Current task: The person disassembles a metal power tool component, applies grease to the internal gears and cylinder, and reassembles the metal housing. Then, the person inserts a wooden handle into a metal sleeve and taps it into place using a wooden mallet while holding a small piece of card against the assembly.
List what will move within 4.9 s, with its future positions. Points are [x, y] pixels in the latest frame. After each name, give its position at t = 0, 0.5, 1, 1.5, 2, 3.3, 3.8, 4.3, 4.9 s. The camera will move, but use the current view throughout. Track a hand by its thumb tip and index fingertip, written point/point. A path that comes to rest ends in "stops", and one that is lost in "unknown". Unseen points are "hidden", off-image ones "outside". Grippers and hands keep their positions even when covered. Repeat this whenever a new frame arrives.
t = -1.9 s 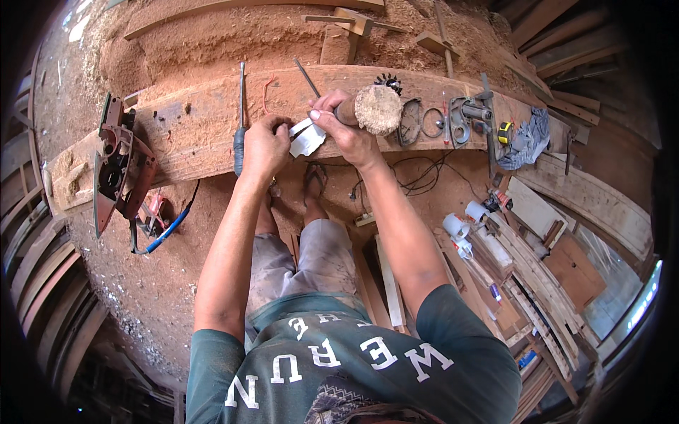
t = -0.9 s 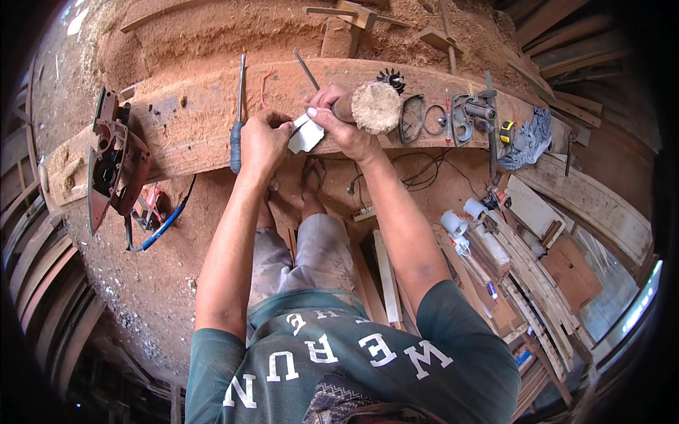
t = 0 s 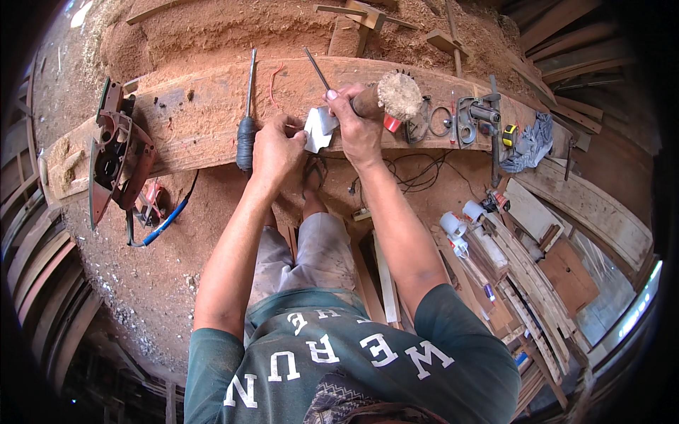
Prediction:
wooden-handled chisel: [372, 102] [367, 110] [368, 114] [368, 115] [370, 115] [369, 119] [367, 105] [365, 109] [358, 105]
left hand: [302, 134]/[295, 128] [310, 137]/[306, 128] [309, 127]/[310, 119] stops
right hand: [327, 97]/[335, 104] [322, 104]/[328, 108] [324, 107]/[334, 114] [324, 107]/[330, 112] [324, 107]/[333, 115] [323, 109]/[331, 116] [321, 108]/[323, 106] [322, 105]/[329, 112] [319, 104]/[320, 112]

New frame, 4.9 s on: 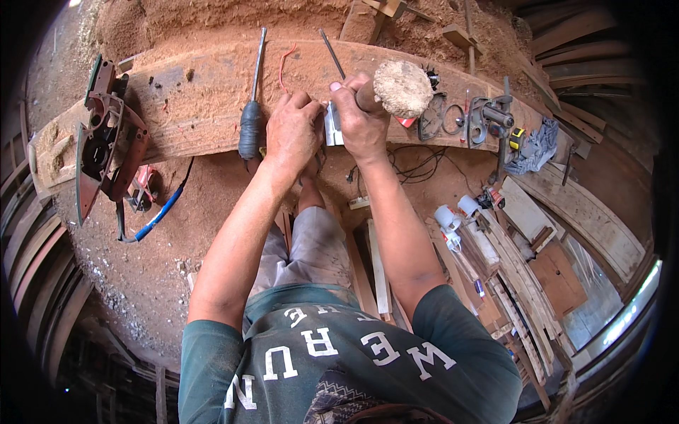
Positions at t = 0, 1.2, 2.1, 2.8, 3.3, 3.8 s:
wooden-handled chisel: [376, 96] [381, 121] [401, 108] [330, 81] [320, 113] [338, 173]
narrow white card strip: hidden hidden [325, 128] [259, 144] [271, 161] [246, 214]
left hand: [319, 117]/[320, 112] [316, 120]/[321, 111] [330, 142]/[333, 149] [245, 168]/[252, 169] [252, 177]/[258, 183] [251, 230]/[240, 189]
right hand: [333, 92]/[334, 100] [337, 111]/[339, 114] [361, 100]/[362, 106] [315, 104]/[324, 94] [291, 151]/[291, 128] [269, 219]/[274, 198]

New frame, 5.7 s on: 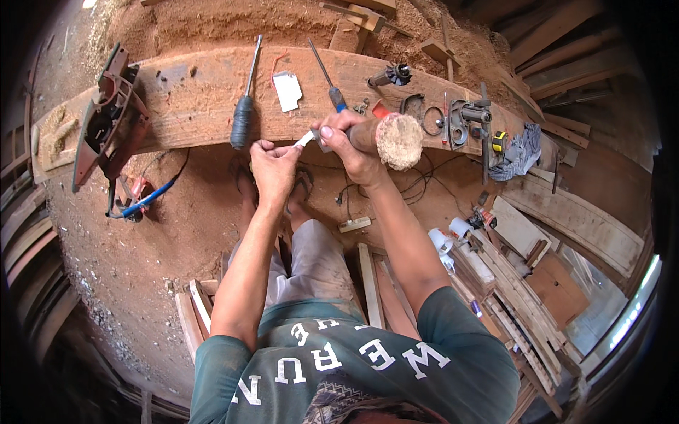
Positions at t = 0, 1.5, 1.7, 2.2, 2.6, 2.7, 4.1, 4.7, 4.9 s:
wooden-handled chisel: [368, 138] [342, 185] [357, 159] [355, 168] [356, 151] [352, 152] [338, 136] [339, 140] [341, 142]
left hand: [296, 144]/[273, 143] [293, 146]/[284, 148] [293, 145]/[285, 148] [292, 148]/[285, 150] [289, 144]/[292, 149] [296, 141]/[294, 145] [306, 135]/[281, 133] stops
right hand: [320, 131]/[330, 141] [305, 172]/[315, 165] [316, 155]/[322, 155] [316, 162]/[326, 161] [318, 151]/[323, 151] [317, 149]/[323, 151] [307, 128]/[313, 141] [309, 132]/[317, 146] [310, 138]/[317, 148]

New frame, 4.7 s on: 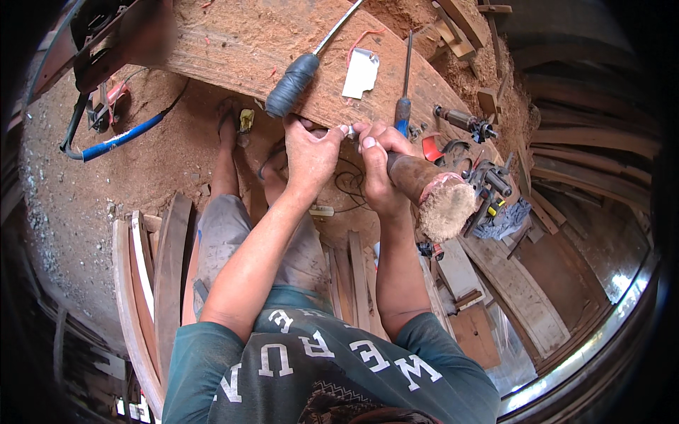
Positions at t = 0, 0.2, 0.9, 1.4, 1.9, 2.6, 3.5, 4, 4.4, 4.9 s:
wooden-handled chisel: [413, 178] [411, 180] [460, 122] [368, 32] [383, 39] [419, 52] stops
narrow white card strip: [349, 131] [350, 131] [356, 129] [319, 153] [273, 134] [142, 186] hidden hidden hidden hidden
left hand: [344, 127]/[314, 110] [344, 127]/[314, 110] [337, 126]/[320, 132] [290, 151]/[285, 159] [230, 141]/[221, 143] [117, 207]/[105, 210] unknown
right hand: [366, 137]/[368, 157] [362, 142]/[365, 159] [421, 140]/[431, 124] [354, 60]/[369, 50] [371, 63]/[389, 60] [461, 257]/[449, 223] unknown

